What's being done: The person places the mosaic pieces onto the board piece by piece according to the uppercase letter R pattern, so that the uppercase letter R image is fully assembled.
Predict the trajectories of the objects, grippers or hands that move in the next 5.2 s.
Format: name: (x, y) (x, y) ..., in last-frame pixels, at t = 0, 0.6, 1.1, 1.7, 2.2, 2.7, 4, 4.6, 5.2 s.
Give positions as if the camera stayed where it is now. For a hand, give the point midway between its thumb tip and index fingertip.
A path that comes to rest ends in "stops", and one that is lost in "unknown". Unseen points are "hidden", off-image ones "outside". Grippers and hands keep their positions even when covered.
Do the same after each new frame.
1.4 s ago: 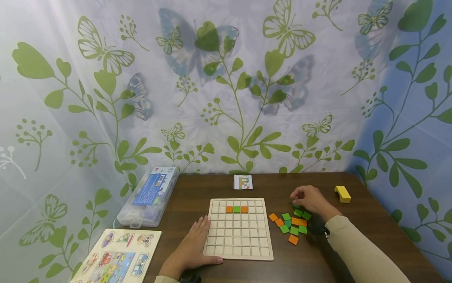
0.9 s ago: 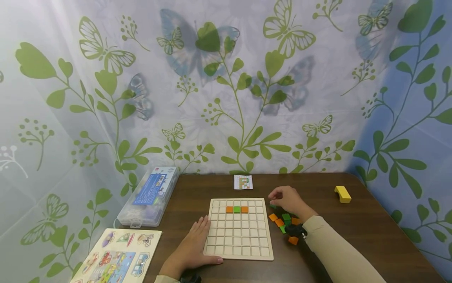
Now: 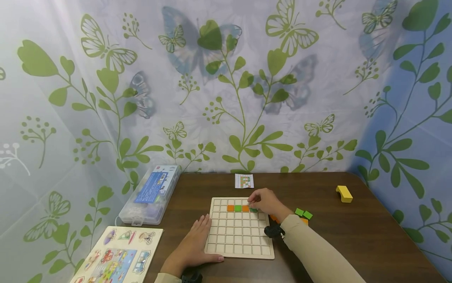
right hand: (253, 205) (253, 209) (253, 208) (267, 205) (290, 206) (301, 207) (301, 212) stops

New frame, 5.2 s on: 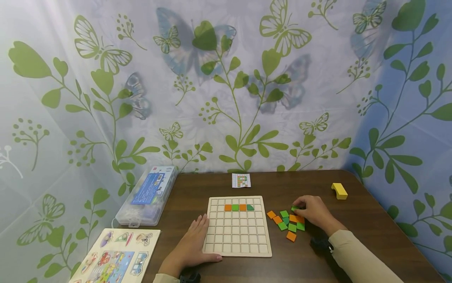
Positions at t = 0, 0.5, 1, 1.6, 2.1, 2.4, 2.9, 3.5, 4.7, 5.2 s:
light green square tile: (294, 209) (292, 209) (282, 208) (262, 210) (251, 215) stops
right hand: (297, 211) (295, 209) (285, 209) (264, 210) (253, 216) (252, 217) (252, 217) (253, 216) (286, 213) (288, 214)

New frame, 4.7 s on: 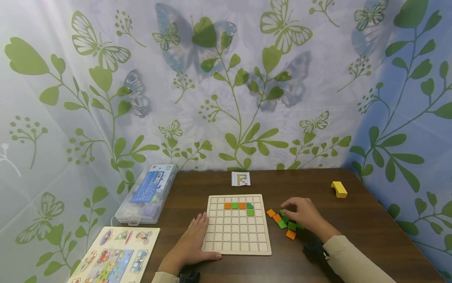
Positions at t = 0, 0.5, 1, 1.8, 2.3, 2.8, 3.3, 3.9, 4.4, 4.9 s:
dark green quarter-circle tile: (285, 219) (285, 219) (285, 219) (286, 220) (285, 218) (284, 216) (279, 215) (270, 215) (259, 216) (251, 220)
right hand: (285, 211) (288, 213) (290, 217) (288, 221) (287, 221) (286, 217) (283, 214) (273, 215) (263, 217) (254, 223)

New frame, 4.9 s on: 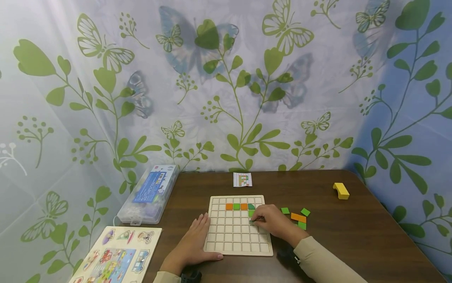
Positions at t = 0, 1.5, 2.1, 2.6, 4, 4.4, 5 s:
right hand: (256, 224) (256, 222) (256, 223) (257, 221) (294, 208) stops

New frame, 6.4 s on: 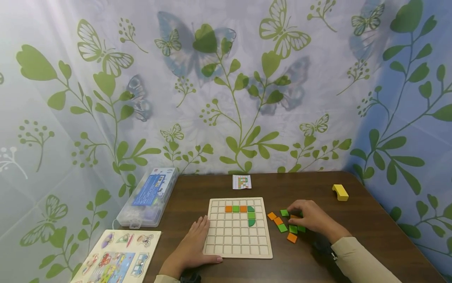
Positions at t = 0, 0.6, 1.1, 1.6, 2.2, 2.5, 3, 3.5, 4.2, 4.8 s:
orange square tile: (293, 219) (293, 218) (293, 218) (292, 217) (289, 217) (283, 217) (267, 218) (250, 219) (243, 222) (243, 222)
right hand: (291, 218) (294, 222) (294, 222) (294, 219) (291, 218) (286, 218) (269, 218) (251, 222) (244, 225) (244, 225)

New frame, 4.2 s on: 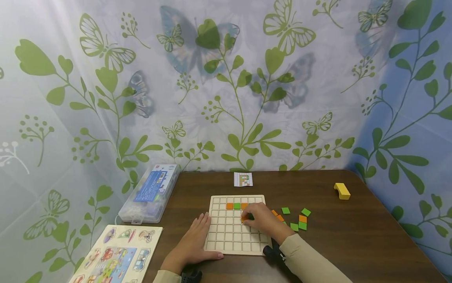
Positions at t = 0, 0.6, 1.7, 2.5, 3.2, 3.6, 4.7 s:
right hand: (245, 223) (245, 223) (249, 217) (270, 211) (287, 214) (294, 218) (293, 224)

